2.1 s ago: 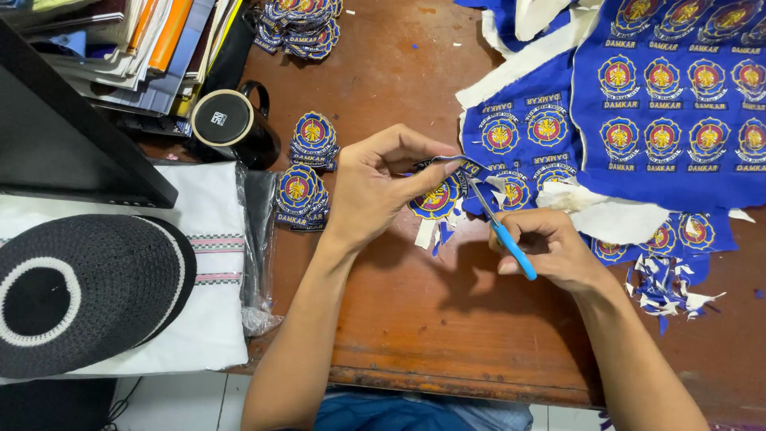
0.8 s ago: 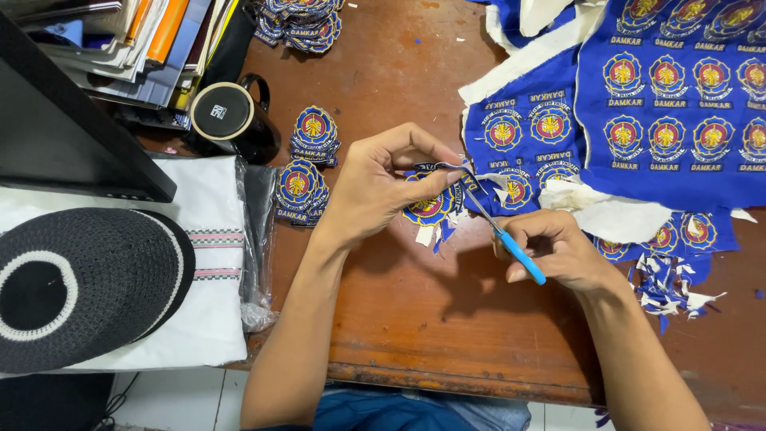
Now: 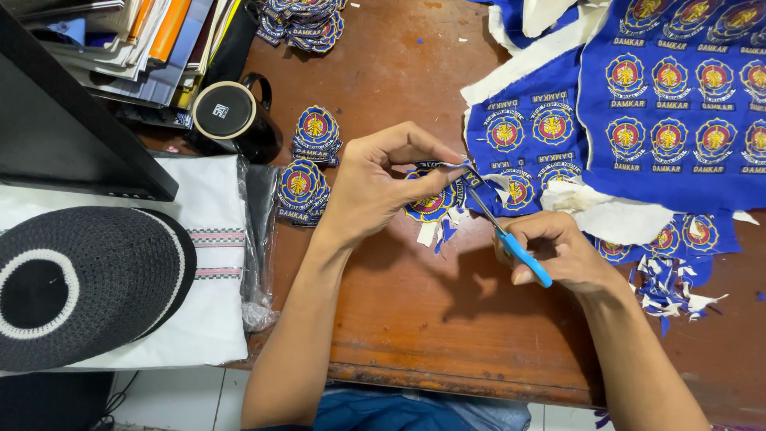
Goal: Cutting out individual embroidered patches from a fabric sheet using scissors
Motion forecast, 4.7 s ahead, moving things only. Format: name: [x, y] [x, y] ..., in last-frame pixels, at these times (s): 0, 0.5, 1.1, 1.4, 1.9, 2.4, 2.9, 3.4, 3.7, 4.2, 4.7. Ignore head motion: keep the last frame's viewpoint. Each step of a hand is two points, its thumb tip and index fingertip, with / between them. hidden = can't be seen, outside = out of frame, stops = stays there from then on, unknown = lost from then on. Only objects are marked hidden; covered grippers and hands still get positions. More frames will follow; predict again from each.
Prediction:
blue-handled scissors: [504, 236] [503, 235] [501, 235] [500, 234] [501, 235] [499, 232] [501, 231] [496, 225] stops
right hand: [504, 283]/[523, 276] [503, 282]/[522, 276] [498, 282]/[520, 275] [496, 280]/[522, 274] [496, 280]/[522, 274] [496, 278]/[527, 272] [495, 277]/[520, 270] [487, 270]/[515, 265] [485, 267]/[514, 264] stops

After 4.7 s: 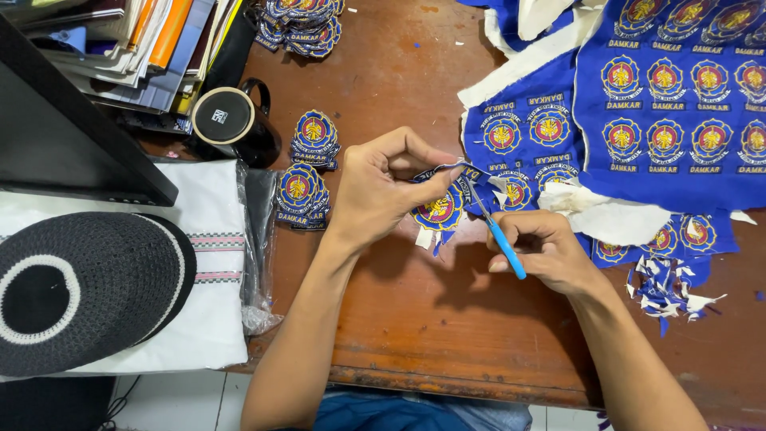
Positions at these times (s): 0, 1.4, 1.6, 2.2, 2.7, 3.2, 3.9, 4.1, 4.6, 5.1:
blue-handled scissors: [493, 223] [493, 222] [493, 221] [545, 173] [538, 179] [546, 178] [548, 174] [550, 174] [554, 173] [570, 167]
embroidered DAMKAR patch: [440, 198] [441, 195] [440, 190] [483, 212] [496, 219] [504, 222] [503, 219] [503, 219] [500, 218] [493, 210]
left hand: [455, 176]/[451, 158] [455, 175]/[451, 156] [451, 169]/[447, 151] [491, 195]/[485, 176] [504, 200]/[490, 188] [510, 202]/[492, 198] [516, 196]/[493, 192] [514, 198]/[494, 194] [510, 197]/[498, 189] [492, 184]/[488, 173]
right hand: [483, 263]/[513, 264] [481, 262]/[513, 262] [483, 260]/[513, 262] [515, 199]/[544, 212] [511, 202]/[540, 215] [516, 202]/[544, 217] [524, 205]/[552, 216] [522, 205]/[552, 215] [523, 200]/[553, 210] [534, 194]/[563, 206]

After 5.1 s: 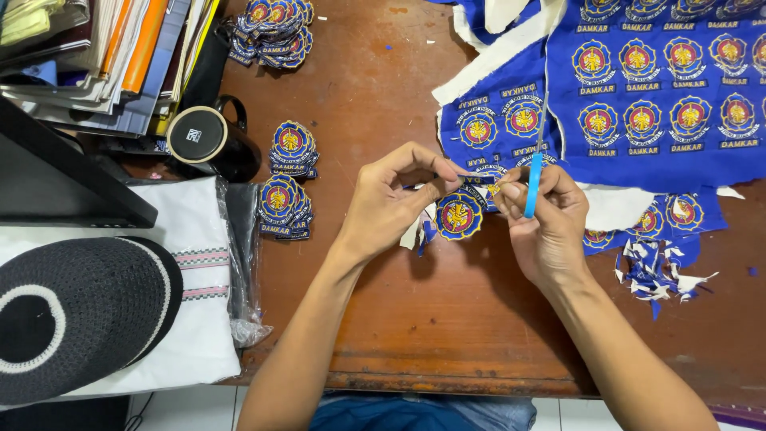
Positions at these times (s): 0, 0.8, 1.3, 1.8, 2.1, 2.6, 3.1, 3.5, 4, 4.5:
blue-handled scissors: [536, 158] [512, 166] [493, 181] [473, 194] [473, 194] [476, 212] [483, 210] [473, 210] [473, 208] [490, 199]
embroidered DAMKAR patch: [461, 207] [448, 169] [428, 127] [422, 133] [423, 130] [436, 131] [443, 136] [441, 132] [443, 132] [435, 132]
left hand: [458, 182]/[452, 171] [432, 176]/[438, 166] [417, 164]/[421, 142] [431, 161]/[421, 137] [427, 153]/[422, 140] [420, 148]/[422, 145] [429, 150]/[430, 153] [430, 151]/[432, 155] [431, 149]/[432, 152] [427, 148]/[429, 148]
right hand: [503, 188]/[533, 198] [476, 195]/[490, 194] [467, 213]/[491, 216] [468, 214]/[492, 215] [471, 212]/[494, 216] [471, 249]/[485, 249] [520, 231]/[495, 274] [502, 228]/[482, 272] [496, 225]/[480, 267] [509, 224]/[494, 259]

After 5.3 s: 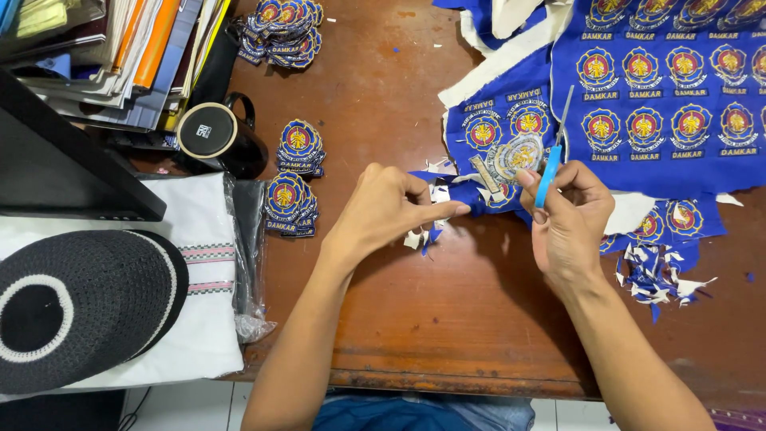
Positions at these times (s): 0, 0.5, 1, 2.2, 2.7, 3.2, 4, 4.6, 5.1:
blue-handled scissors: [557, 148] [515, 189] [538, 168] [480, 192] [480, 195] stops
embroidered DAMKAR patch: [512, 162] [491, 183] [445, 175] [445, 179] [449, 194] [452, 200] stops
left hand: [461, 210]/[431, 224] [434, 139]/[452, 156] [446, 162]/[439, 134] [450, 174]/[441, 137] [466, 168]/[456, 157] stops
right hand: [517, 172]/[546, 197] [497, 203]/[528, 222] [497, 192]/[524, 210] [466, 225]/[468, 217] [462, 233]/[463, 228] [467, 238]/[461, 220] [466, 241]/[467, 231] stops

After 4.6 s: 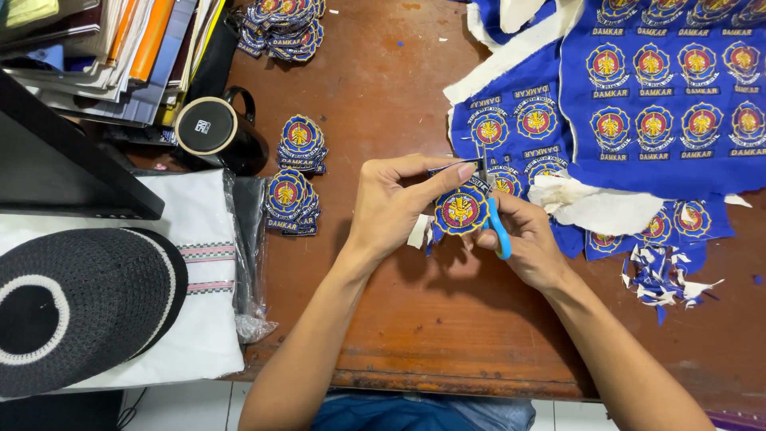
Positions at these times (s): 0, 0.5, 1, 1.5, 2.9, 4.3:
embroidered DAMKAR patch: [461, 200] [460, 202] [464, 207] [463, 206] [463, 211] [445, 200]

